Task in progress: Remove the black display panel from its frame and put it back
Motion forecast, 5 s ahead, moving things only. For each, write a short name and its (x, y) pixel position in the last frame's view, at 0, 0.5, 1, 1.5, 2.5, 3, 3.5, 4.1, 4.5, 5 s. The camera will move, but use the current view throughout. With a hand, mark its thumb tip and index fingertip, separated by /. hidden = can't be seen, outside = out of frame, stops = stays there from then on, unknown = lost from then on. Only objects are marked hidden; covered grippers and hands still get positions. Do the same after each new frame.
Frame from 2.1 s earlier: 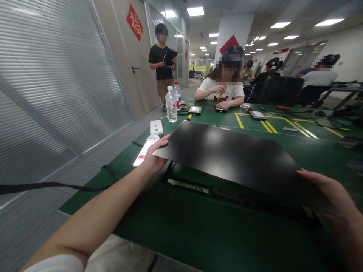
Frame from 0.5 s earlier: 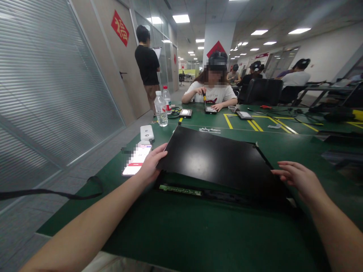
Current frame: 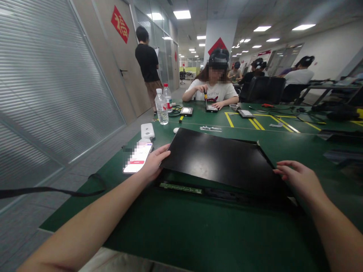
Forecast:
left hand: (172, 153)/(175, 145) (173, 153)/(175, 145) (173, 154)/(175, 146) (173, 154)/(175, 147) (176, 156)/(178, 146) (175, 156)/(176, 147) (174, 162)/(174, 157) (175, 164)/(174, 158) (175, 165)/(175, 156) (170, 160)/(171, 157)

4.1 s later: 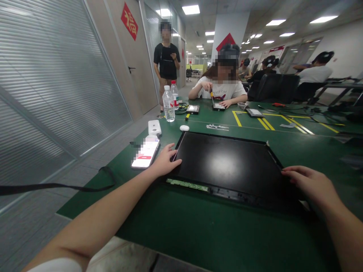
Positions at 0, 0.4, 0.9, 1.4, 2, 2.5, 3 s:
left hand: (181, 161)/(180, 155) (182, 162)/(182, 153) (177, 157)/(177, 154) (177, 152)/(179, 147) (178, 151)/(176, 144) (179, 148)/(181, 144) (178, 147)/(182, 142)

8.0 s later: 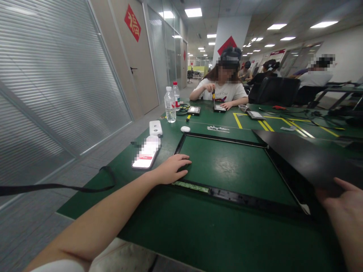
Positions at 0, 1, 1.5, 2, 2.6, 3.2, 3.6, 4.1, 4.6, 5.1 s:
black display panel: hidden (276, 147) (247, 157) (232, 152) (226, 153) (231, 160) (232, 160) (229, 160) stops
left hand: (187, 171)/(193, 164) (177, 142)/(186, 143) (177, 150)/(184, 141) (174, 146)/(179, 136) (173, 145)/(176, 136) (181, 157)/(181, 147) (181, 160)/(181, 151) (180, 149)/(181, 147) (179, 150)/(182, 143) (182, 155)/(181, 148)

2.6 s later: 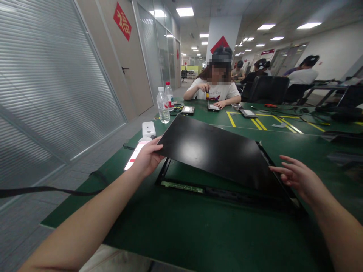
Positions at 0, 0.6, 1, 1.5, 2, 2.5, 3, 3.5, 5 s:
black display panel: (218, 153) (224, 159) (225, 159) (222, 159) stops
left hand: (165, 147)/(168, 138) (174, 159)/(173, 148) (174, 162)/(174, 152) (173, 151)/(174, 148) (172, 151)/(175, 144) (175, 156)/(174, 149) (175, 155)/(177, 146) (174, 155)/(175, 147) (175, 157)/(173, 151)
right hand: (278, 165)/(278, 157) (283, 165)/(282, 162) (278, 166)/(278, 164) (276, 167)/(275, 166) (275, 167)/(275, 167) (275, 168)/(276, 168) stops

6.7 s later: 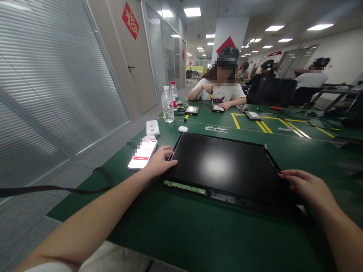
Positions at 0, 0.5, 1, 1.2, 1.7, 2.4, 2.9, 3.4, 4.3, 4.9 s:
left hand: (178, 162)/(176, 158) (180, 164)/(177, 161) (178, 164)/(176, 161) (177, 164)/(176, 160) (176, 164)/(176, 160) (179, 179)/(180, 166) (176, 180)/(183, 170) (177, 177)/(183, 168) (173, 154)/(179, 153) (175, 150)/(175, 146)

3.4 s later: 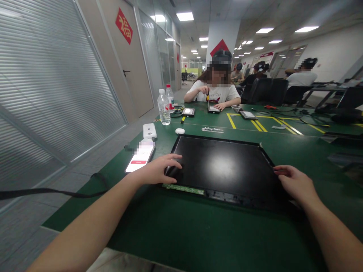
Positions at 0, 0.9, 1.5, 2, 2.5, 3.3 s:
left hand: (176, 179)/(181, 170) (170, 157)/(176, 155) (172, 153)/(173, 148) (175, 154)/(176, 150) (181, 158)/(178, 146) (180, 159)/(179, 146)
right hand: (279, 176)/(273, 171) (280, 177)/(279, 176) (280, 177)/(278, 176) (280, 177)/(276, 175) (278, 177)/(275, 174) (275, 173)/(272, 169)

